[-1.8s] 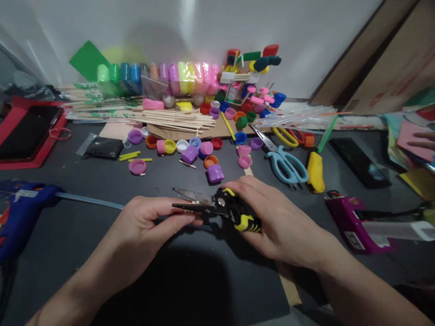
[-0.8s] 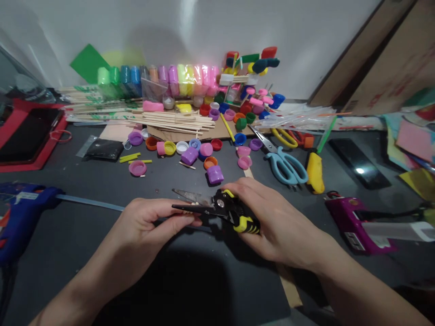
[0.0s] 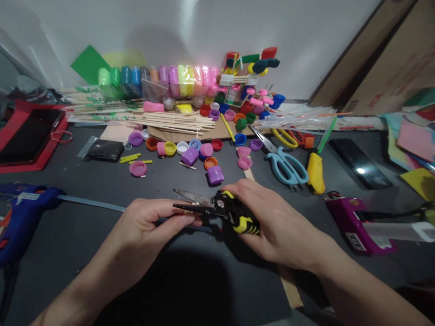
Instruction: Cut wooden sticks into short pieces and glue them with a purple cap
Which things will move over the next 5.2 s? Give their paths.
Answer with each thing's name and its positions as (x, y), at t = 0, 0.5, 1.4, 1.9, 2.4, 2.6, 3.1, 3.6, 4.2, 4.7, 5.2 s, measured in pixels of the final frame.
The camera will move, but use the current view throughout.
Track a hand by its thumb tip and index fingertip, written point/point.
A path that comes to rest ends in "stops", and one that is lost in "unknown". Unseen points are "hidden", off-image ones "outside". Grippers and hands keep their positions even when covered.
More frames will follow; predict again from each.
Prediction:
black and yellow shears: (226, 207) (226, 206) (230, 203) (230, 208) (231, 210) (231, 210) (229, 201) (226, 198) (252, 189) stops
bundle of short wooden sticks: (190, 210) (190, 210) (185, 200) (190, 211) (188, 212) (191, 213) (187, 209) (177, 194) (186, 199) (180, 207) (187, 208)
left hand: (194, 211)/(204, 222) (193, 211)/(201, 221) (191, 207)/(198, 217) (193, 212)/(205, 224) (191, 214)/(203, 226) (194, 215)/(202, 230) (194, 211)/(202, 223) (186, 195)/(184, 203) (189, 201)/(189, 207) (183, 204)/(184, 212) (194, 212)/(204, 216)
right hand: (239, 222)/(220, 201) (238, 219)/(222, 195) (244, 216)/(229, 201) (243, 219)/(227, 204) (249, 221)/(231, 205) (251, 219)/(233, 205) (247, 211)/(236, 195) (224, 216)/(233, 188) (189, 203)/(187, 202) (180, 207)/(182, 211) (183, 209)/(188, 218)

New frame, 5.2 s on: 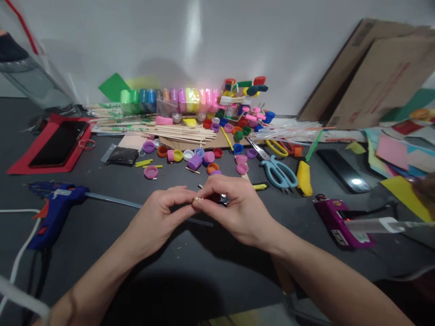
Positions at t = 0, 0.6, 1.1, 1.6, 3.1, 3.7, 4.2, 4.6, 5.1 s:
black and yellow shears: (225, 198) (228, 196) (231, 197) (231, 200) (233, 206) (234, 205) (233, 205) (234, 205) (238, 202)
left hand: (202, 203)/(210, 208) (203, 204)/(210, 213) (194, 197)/(204, 202) (187, 196)/(197, 204) (192, 200)/(200, 208) (191, 199)/(200, 207) (192, 201)/(202, 207) (193, 200)/(198, 212) (193, 199)/(201, 207)
right hand: (194, 200)/(198, 207) (244, 212)/(237, 187) (250, 208)/(236, 186) (243, 211)/(227, 181) (245, 215)/(229, 194) (245, 214)/(231, 192) stops

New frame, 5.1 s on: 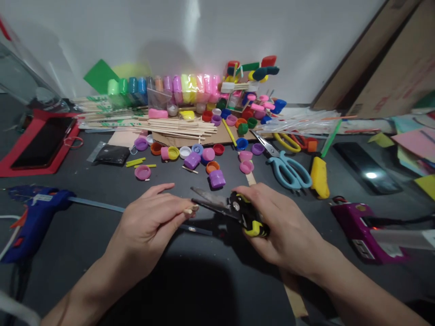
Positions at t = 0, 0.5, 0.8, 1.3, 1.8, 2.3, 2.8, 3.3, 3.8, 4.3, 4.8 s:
left hand: (185, 207)/(195, 217) (184, 208)/(192, 219) (184, 208)/(192, 218) (183, 208)/(189, 221) (181, 208)/(190, 219) (183, 209)/(192, 220) (180, 210)/(188, 224) (182, 209)/(189, 223) (184, 210)/(193, 224) (185, 209)/(192, 225) (188, 211)/(194, 230)

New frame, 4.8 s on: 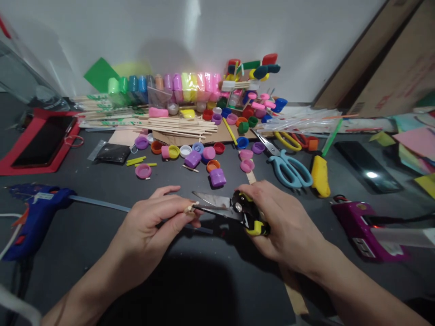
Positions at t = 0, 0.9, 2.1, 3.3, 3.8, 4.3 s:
black and yellow shears: (242, 212) (242, 212) (237, 219) (239, 212) (240, 215) (243, 219)
bundle of short wooden sticks: (190, 210) (192, 215) (189, 214) (193, 210) (195, 216) (197, 219)
left hand: (189, 210)/(195, 228) (193, 213)/(187, 249) (189, 210)/(195, 225) (188, 210)/(200, 215) (196, 215)/(199, 236) (197, 218)/(199, 244)
right hand: (252, 219)/(235, 198) (256, 219)/(239, 199) (249, 229)/(232, 209) (245, 222)/(232, 204) (247, 224)/(234, 207) (248, 225)/(234, 206)

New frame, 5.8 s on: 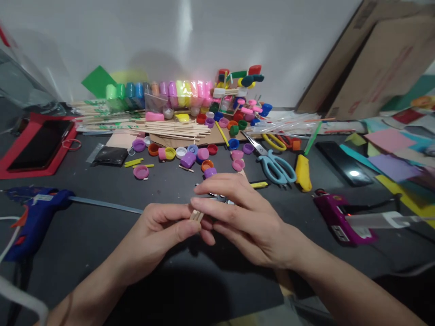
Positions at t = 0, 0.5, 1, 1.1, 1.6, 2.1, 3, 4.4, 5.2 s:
bundle of short wooden sticks: (197, 216) (197, 216) (185, 193) (183, 194) (183, 200) (185, 204) (189, 214) (187, 216) (192, 219)
left hand: (205, 219)/(212, 238) (204, 214)/(215, 222) (189, 193)/(193, 198) (188, 194)/(190, 201) (187, 197)/(190, 205) (188, 196)/(186, 205) (198, 214)/(194, 225) (194, 206)/(193, 221) (199, 211)/(193, 232)
right hand: (219, 223)/(195, 205) (209, 224)/(195, 208) (194, 198)/(190, 195) (188, 195)/(187, 196) (186, 199)/(191, 204) (184, 199)/(186, 201) (184, 213)/(188, 204) (184, 240)/(171, 196) (185, 238)/(178, 203)

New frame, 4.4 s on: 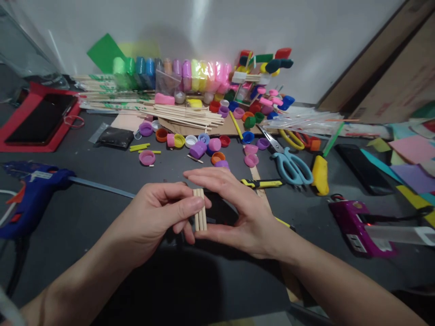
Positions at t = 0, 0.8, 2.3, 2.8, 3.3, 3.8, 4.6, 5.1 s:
bundle of short wooden sticks: (200, 210) (205, 214) (207, 209) (206, 207) (204, 214) (204, 217) (206, 209) (186, 174)
left hand: (207, 200)/(205, 216) (213, 206)/(206, 229) (217, 214)/(209, 232) (216, 210)/(211, 229) (209, 199)/(202, 221) (212, 202)/(200, 228) (217, 203)/(206, 226) (184, 176)/(180, 187)
right hand: (194, 236)/(184, 187) (195, 234)/(191, 195) (192, 238)/(197, 188) (196, 241)/(193, 184) (196, 237)/(189, 192) (198, 238)/(193, 196) (195, 235)/(195, 189) (243, 158)/(245, 173)

